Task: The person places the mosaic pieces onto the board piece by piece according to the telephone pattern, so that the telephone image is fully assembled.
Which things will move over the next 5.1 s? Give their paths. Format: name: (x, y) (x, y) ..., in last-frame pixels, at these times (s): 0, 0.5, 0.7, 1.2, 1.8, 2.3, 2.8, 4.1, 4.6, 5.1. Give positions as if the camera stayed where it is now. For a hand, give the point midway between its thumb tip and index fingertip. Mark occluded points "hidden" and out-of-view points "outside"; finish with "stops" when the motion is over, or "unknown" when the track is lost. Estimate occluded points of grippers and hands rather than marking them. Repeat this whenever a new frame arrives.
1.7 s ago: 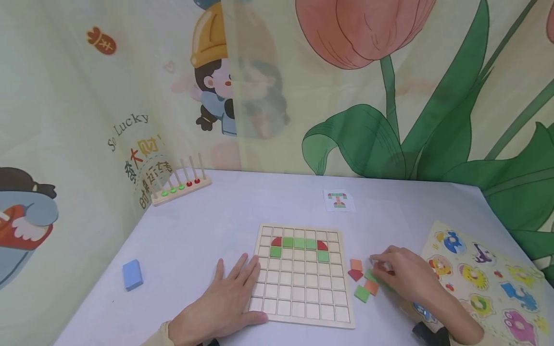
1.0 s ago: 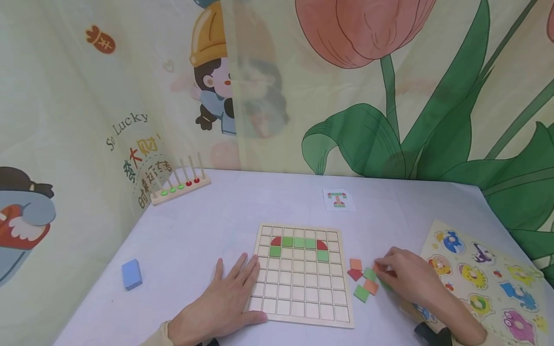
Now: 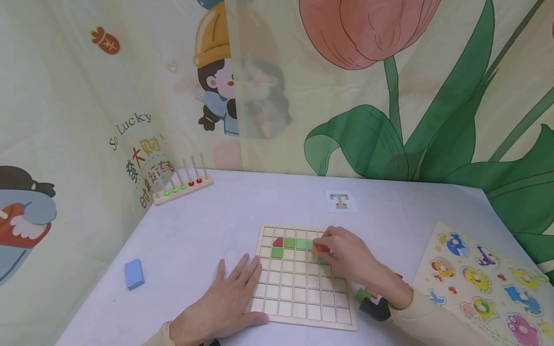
orange square tile: (319, 248) (302, 252) stops
orange square tile: (357, 266) (357, 266) (357, 266) (357, 266) (357, 266) (357, 266) (357, 266) (341, 258) (305, 264) (300, 265)
right hand: (315, 254) (298, 257) (298, 257) (297, 257) (325, 252) (371, 272) (361, 272) (336, 261) (301, 266) (298, 269)

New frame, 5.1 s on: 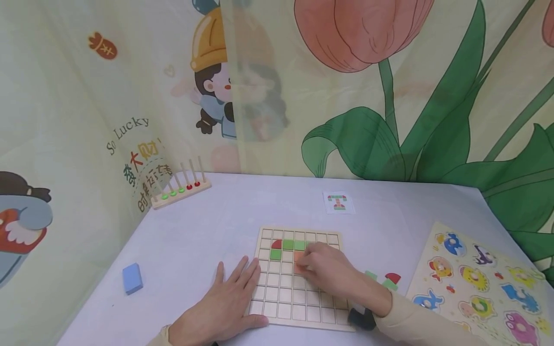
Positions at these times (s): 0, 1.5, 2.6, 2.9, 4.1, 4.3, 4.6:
orange square tile: hidden (370, 289) (368, 283) (346, 278) (298, 280) stops
right hand: (297, 271) (367, 287) (362, 287) (338, 281) (297, 287) stops

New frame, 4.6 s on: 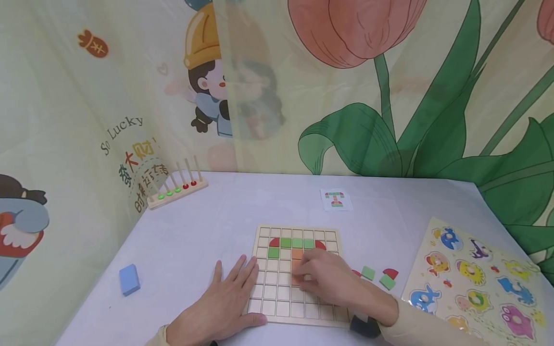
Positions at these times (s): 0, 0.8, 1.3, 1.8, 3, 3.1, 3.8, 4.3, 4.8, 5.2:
red quarter-circle tile: (356, 273) (356, 273) (353, 273) (352, 271) (315, 270) (305, 271) (285, 278) stops
right hand: (296, 283) (367, 266) (351, 278) (351, 275) (314, 275) (304, 276) (281, 282) (281, 283) (299, 275) (349, 264)

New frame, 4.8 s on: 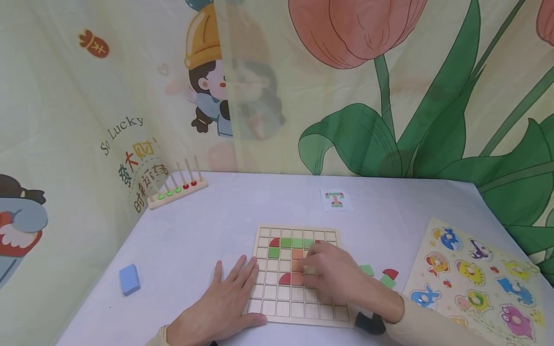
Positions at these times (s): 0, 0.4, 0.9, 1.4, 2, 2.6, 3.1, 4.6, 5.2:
red quarter-circle tile: (391, 274) (391, 273) (391, 273) (388, 272) (388, 271) (347, 265) (313, 274) (310, 280) (310, 280)
right hand: (300, 275) (349, 264) (389, 276) (384, 275) (383, 273) (342, 270) (309, 279) (312, 273) (364, 271)

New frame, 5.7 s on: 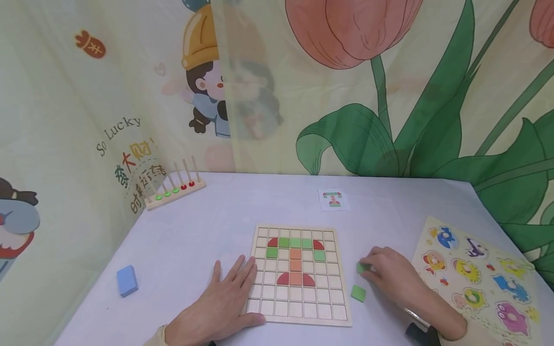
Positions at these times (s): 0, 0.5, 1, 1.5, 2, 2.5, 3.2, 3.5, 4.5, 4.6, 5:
green square tile: (362, 267) (349, 265) (296, 276) (283, 287) (281, 291) stops
green square tile: (381, 282) (381, 282) (381, 282) (381, 282) (381, 282) (381, 282) (381, 282) (380, 282) (378, 280) (376, 279) (346, 279)
right hand: (360, 272) (347, 270) (296, 281) (280, 292) (279, 299) (280, 300) (303, 279) (344, 273) (375, 283) (373, 282) (342, 282)

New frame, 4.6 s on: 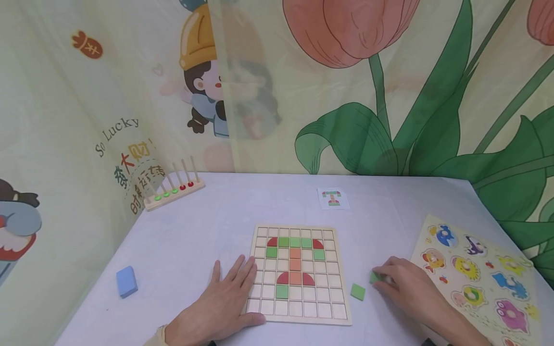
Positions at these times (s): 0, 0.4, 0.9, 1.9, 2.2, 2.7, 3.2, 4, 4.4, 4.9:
green square tile: (376, 278) (346, 278) (300, 291) (295, 291) stops
green square tile: (357, 291) (357, 291) (357, 291) (357, 291) (357, 291) (357, 290) (357, 289) (357, 288) (340, 281) (310, 291)
right hand: (372, 280) (341, 281) (298, 296) (290, 298) (290, 297) (327, 282) (354, 288) (353, 292) (337, 284) (307, 292)

